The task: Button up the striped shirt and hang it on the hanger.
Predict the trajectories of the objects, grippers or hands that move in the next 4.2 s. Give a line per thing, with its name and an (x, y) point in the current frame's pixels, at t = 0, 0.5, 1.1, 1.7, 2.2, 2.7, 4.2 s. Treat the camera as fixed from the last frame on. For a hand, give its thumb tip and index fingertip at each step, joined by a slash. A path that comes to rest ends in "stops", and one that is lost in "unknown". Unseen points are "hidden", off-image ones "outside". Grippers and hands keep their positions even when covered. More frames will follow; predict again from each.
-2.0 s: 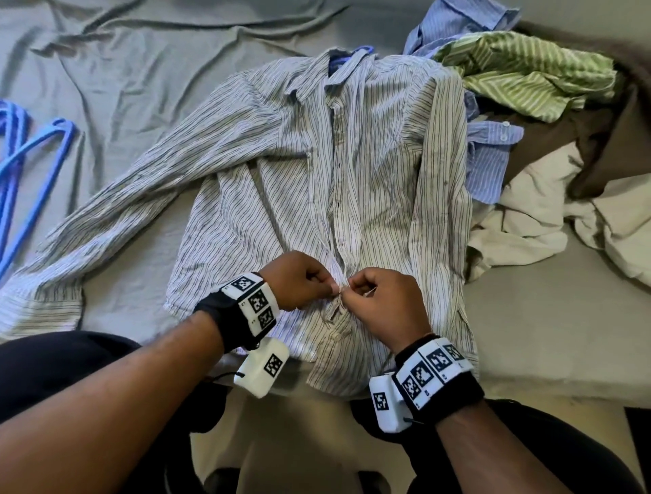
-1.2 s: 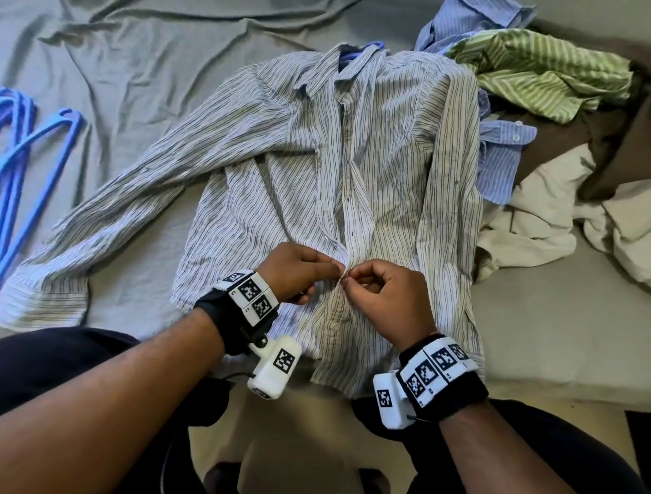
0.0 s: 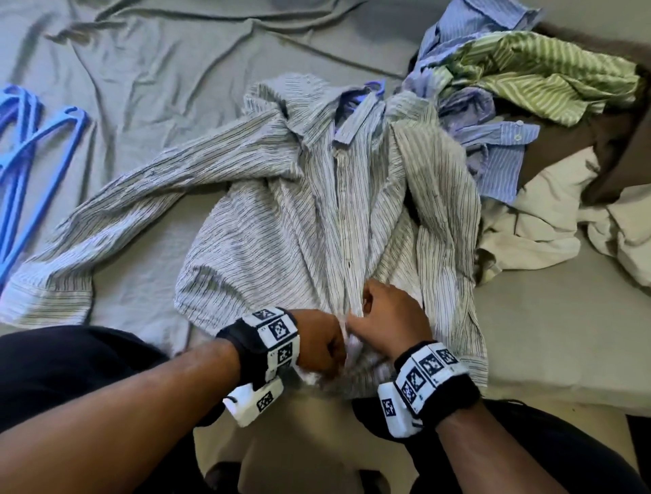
left hand: (337, 365)/(335, 368) (326, 299)/(303, 308) (350, 307)/(338, 301) (349, 292)/(336, 297) (355, 294)/(348, 295) (353, 292)/(349, 287) (340, 290)/(340, 279)
right hand: (347, 314)/(364, 298) (345, 318)/(361, 313) (353, 319)/(368, 323) (365, 319)/(377, 322) (363, 297)/(375, 310) (363, 304)/(365, 300) (353, 294)/(355, 284)

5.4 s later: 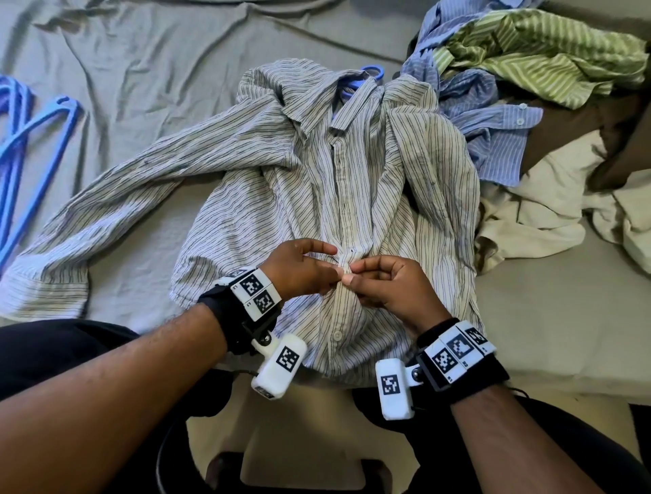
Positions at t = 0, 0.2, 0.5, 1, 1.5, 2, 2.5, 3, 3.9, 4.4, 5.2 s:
white striped long-sleeve shirt: (332, 214) (331, 214) (333, 215) (331, 225) stops
blue plastic hanger: (351, 87) (351, 87) (351, 87) (353, 100) (357, 106) stops
left hand: (339, 274)/(333, 257) (341, 275)/(335, 258) (340, 291)/(338, 271) (345, 334)/(331, 315) (342, 276)/(346, 286) (368, 273)/(361, 279) (351, 276)/(339, 281) (342, 268)/(331, 278) (348, 268)/(342, 279) (344, 266)/(343, 269) (349, 267)/(344, 267)
right hand: (348, 280)/(354, 272) (353, 276)/(355, 271) (364, 275)/(363, 269) (349, 283)/(352, 281) (363, 308)/(377, 284) (372, 289)/(384, 292) (359, 281)/(367, 275) (356, 284)/(378, 286) (355, 275)/(358, 271) (356, 268)/(359, 264) (360, 267)/(362, 261)

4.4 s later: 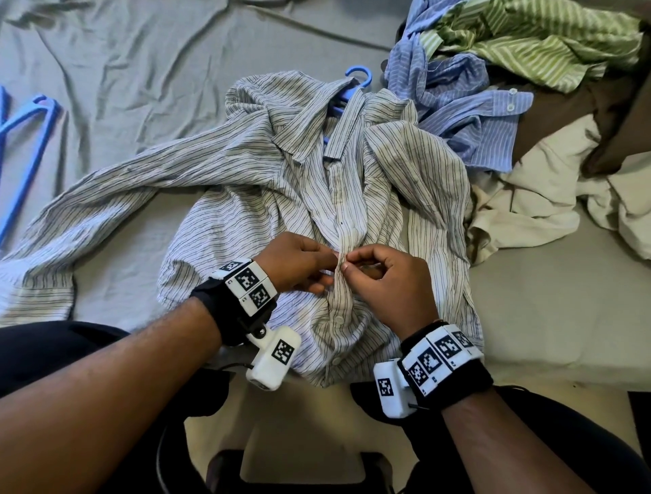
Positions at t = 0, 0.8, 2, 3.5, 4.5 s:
blue plastic hanger: (345, 96) (345, 96) (359, 126) stops
left hand: (335, 262)/(334, 265) (340, 263)/(335, 263) (333, 249)/(317, 273) (342, 268)/(336, 278) (336, 263)/(335, 269)
right hand: (346, 264)/(350, 260) (351, 263)/(353, 257) (343, 296)/(357, 288) (349, 269)/(352, 264) (347, 266)/(348, 257)

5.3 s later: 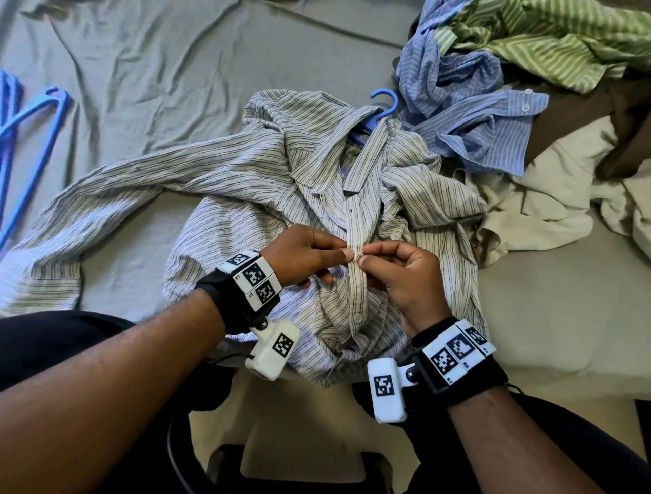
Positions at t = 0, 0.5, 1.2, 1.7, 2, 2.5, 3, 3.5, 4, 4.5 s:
white striped long-sleeve shirt: (331, 222) (331, 220) (325, 242) (327, 257) (329, 252) (343, 257) (333, 258) (334, 270) (330, 263) (329, 283)
blue plastic hanger: (368, 123) (368, 123) (358, 162) (334, 207) (334, 204) (338, 198) stops
left hand: (351, 253)/(350, 257) (351, 247)/(347, 260) (353, 343)/(337, 342) (308, 275)/(299, 271) (338, 265)/(305, 281) (339, 250)/(334, 248) (330, 222)/(335, 209) (345, 235)/(345, 241) (340, 221)/(341, 231) (353, 255)/(345, 262)
right hand: (362, 261)/(366, 252) (365, 251)/(368, 245) (346, 293)/(362, 284) (350, 302)/(363, 272) (366, 269)/(371, 266) (372, 248)/(369, 254) (351, 266)/(358, 259) (353, 262)/(360, 259) (348, 266)/(357, 267) (362, 255)/(368, 252)

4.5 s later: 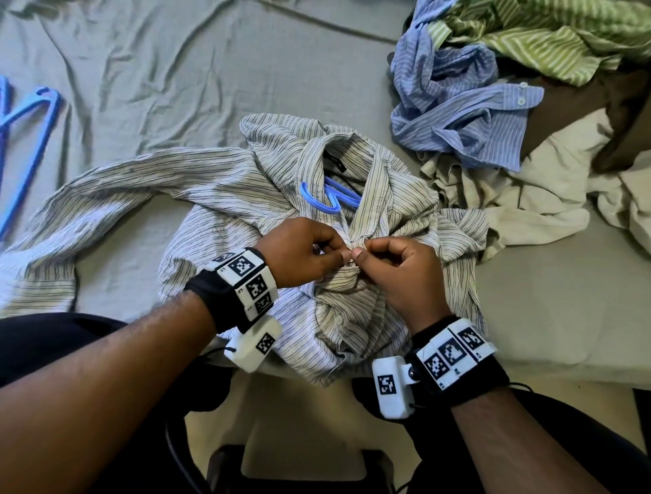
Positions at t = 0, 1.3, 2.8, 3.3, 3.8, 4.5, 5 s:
white striped long-sleeve shirt: (325, 280) (327, 275) (321, 255) (322, 250) (326, 250) (325, 258) (322, 254)
blue plastic hanger: (333, 195) (333, 193) (332, 200) (338, 189) (350, 171) (335, 192) (333, 193)
left hand: (349, 252)/(342, 259) (344, 242)/(346, 251) (323, 221)/(292, 176) (328, 214)/(308, 169) (339, 204)/(331, 168) (342, 220)/(333, 228) (338, 220)/(337, 220)
right hand: (358, 251)/(364, 249) (354, 247)/(358, 237) (367, 216)/(366, 218) (400, 210)/(406, 194) (372, 203)/(381, 220) (358, 222)/(363, 234) (353, 231)/(356, 231)

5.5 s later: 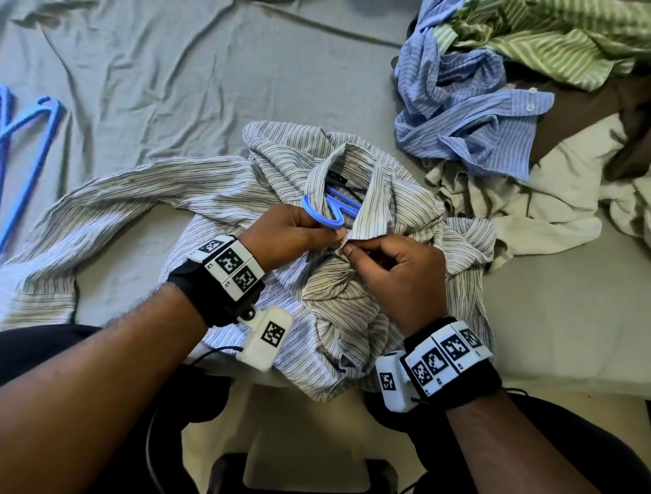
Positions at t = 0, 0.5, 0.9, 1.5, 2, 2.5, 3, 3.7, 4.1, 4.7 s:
white striped long-sleeve shirt: (323, 267) (322, 269) (320, 267) (323, 273) (346, 306) hidden hidden hidden hidden hidden
blue plastic hanger: (336, 205) (336, 199) (336, 199) (333, 200) (383, 63) hidden hidden hidden hidden hidden
left hand: (338, 235)/(341, 235) (344, 235)/(343, 231) (336, 227)/(337, 229) (330, 247)/(339, 237) (295, 264)/(320, 221) unknown
right hand: (353, 247)/(360, 247) (352, 239)/(359, 238) (355, 237)/(361, 234) (326, 234)/(332, 208) outside unknown

